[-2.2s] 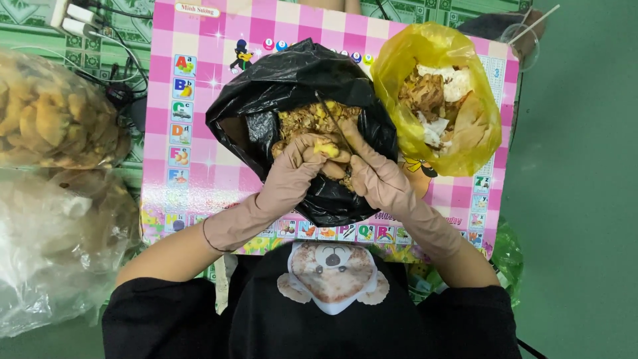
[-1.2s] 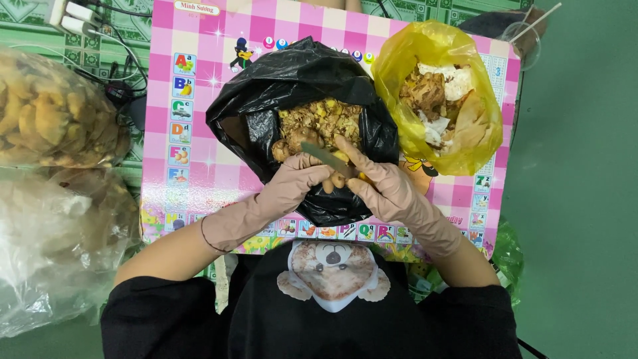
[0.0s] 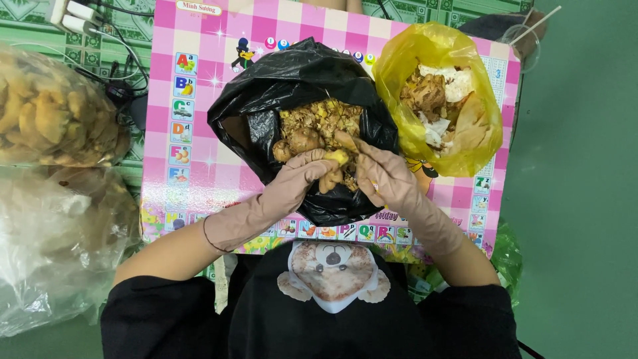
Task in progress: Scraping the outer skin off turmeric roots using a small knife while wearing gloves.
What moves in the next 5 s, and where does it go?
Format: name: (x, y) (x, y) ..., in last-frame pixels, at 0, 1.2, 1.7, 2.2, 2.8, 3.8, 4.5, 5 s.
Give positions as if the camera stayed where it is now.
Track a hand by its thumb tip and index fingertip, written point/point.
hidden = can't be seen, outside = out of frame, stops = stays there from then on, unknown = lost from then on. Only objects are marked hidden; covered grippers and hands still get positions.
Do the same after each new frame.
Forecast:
small knife with yellow handle: (359, 163) (340, 175) (357, 166) (354, 171) (347, 179) (349, 159) (343, 176) (344, 182)
left hand: (320, 169)/(331, 158) (326, 170)/(328, 189) (330, 166)/(328, 181) (327, 173)/(330, 169) (332, 173)/(332, 178) (325, 150)/(330, 143) (325, 165)/(339, 148) (323, 169)/(328, 147)
right hand: (367, 151)/(345, 131) (348, 184)/(346, 149) (360, 169)/(352, 143) (368, 174)/(345, 145) (348, 193)/(336, 157) (357, 150)/(338, 131) (348, 190)/(344, 140) (353, 199)/(340, 150)

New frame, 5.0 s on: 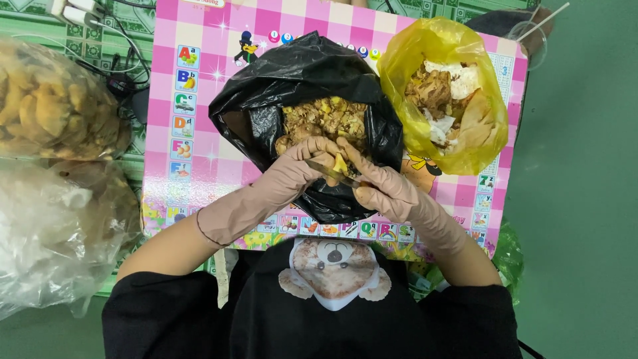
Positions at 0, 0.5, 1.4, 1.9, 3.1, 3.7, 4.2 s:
small knife with yellow handle: (349, 181) (353, 171) (339, 184) (350, 178) (341, 170) (347, 173) (349, 173)
left hand: (328, 168)/(333, 146) (332, 167)/(334, 155) (322, 156)/(332, 154) (332, 165)/(338, 173) (331, 177)/(336, 181) (333, 176)/(338, 178) (302, 173)/(333, 185)
right hand: (358, 198)/(345, 148) (356, 187)/(346, 151) (340, 198)/(343, 163) (354, 192)/(340, 151) (345, 179)/(346, 142) (345, 188)/(340, 146) (349, 189)/(340, 148)

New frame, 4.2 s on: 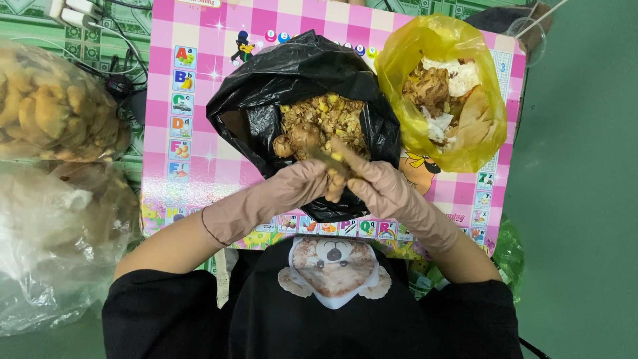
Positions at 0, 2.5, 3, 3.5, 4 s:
partly peeled turmeric root: (335, 176) (330, 179) (335, 190) (330, 183) (334, 182)
left hand: (299, 172)/(331, 183) (314, 153)/(328, 166) (329, 173)/(330, 187) (330, 175)/(331, 195) (331, 183)/(346, 167)
right hand: (347, 187)/(338, 146) (344, 189)/(333, 148) (356, 171)/(331, 193) (352, 193)/(344, 144) (351, 191)/(343, 151)

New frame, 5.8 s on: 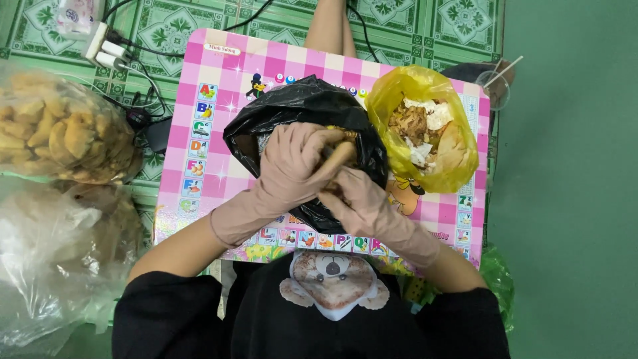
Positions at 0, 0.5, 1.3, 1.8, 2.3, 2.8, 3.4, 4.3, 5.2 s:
left hand: (346, 152)/(340, 135) (382, 117)/(350, 76) (333, 136)/(375, 56) (418, 128)/(432, 95) (354, 124)/(412, 69) (308, 98)/(410, 78) (307, 100)/(428, 108) (427, 176)/(429, 143) (412, 160)/(411, 151)
right hand: (325, 197)/(324, 194) (340, 175)/(354, 184) (368, 136)/(369, 147) (357, 201)/(373, 211) (393, 160)/(395, 162) (425, 138)/(447, 104) (425, 132)/(431, 105) (478, 93)/(443, 44) (422, 128)/(473, 69)

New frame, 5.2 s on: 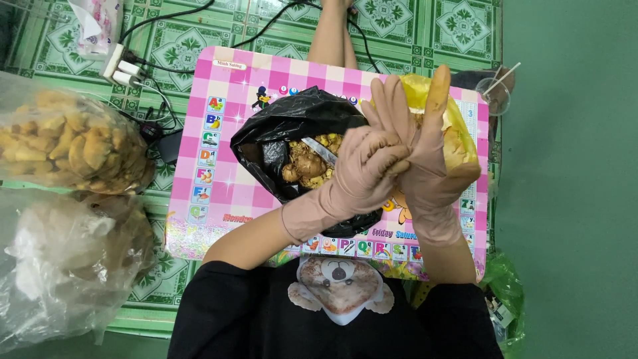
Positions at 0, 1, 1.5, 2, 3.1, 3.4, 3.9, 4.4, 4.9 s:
small knife with yellow handle: (324, 153) (324, 153) (324, 153) (324, 153) (347, 164) (348, 169) (346, 170) (333, 193) (344, 186)
partly peeled turmeric root: hidden hidden hidden hidden (312, 188) (314, 186) (318, 182) (324, 185) (324, 179)
left hand: (408, 160)/(406, 151) (393, 175)/(403, 179) (390, 151)/(393, 168) (413, 171)/(403, 171) (323, 189)/(309, 184) (321, 190)/(312, 182) (321, 192)/(320, 175) (324, 191)/(329, 183) (329, 186)/(330, 186)
right hand: (416, 128)/(464, 71) (451, 133)/(418, 95) (480, 145)/(420, 156) (514, 193)/(450, 237) (370, 188)/(360, 157) (360, 192)/(358, 159) (355, 195)/(347, 167) (340, 210)/(333, 176) (352, 201)/(340, 175)

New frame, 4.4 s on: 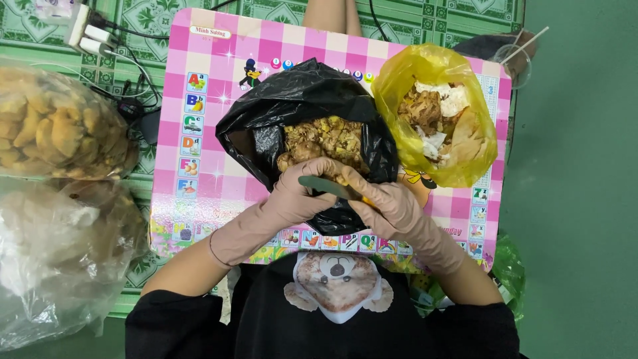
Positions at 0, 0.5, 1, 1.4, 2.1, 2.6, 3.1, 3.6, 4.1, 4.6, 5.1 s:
small knife with yellow handle: (345, 191) (358, 183) (357, 200) (359, 207) (358, 206) (353, 195) (347, 184) (353, 177) (366, 175) (367, 182) (355, 204)
partly peeled turmeric root: (334, 181) (335, 176) (339, 183) (343, 188) (344, 190) (340, 181) (335, 180) (340, 180) (336, 180) (338, 190) (343, 186)
left hand: (334, 187)/(340, 179) (340, 183)/(341, 184) (338, 190)/(343, 188) (336, 195)/(347, 183) (335, 193)/(346, 183) (330, 189)/(341, 182) (349, 193)/(349, 186) (347, 188)/(341, 186) (342, 192)/(335, 184) (337, 194)/(339, 182) (342, 184)/(352, 181)
right hand: (352, 209)/(345, 172) (366, 198)/(353, 170) (362, 212)/(355, 179) (363, 220)/(355, 183) (360, 218)/(352, 183) (358, 212)/(351, 185) (355, 203)/(352, 175) (363, 194)/(352, 176) (379, 177)/(363, 186) (372, 192)/(354, 165) (357, 213)/(348, 179)

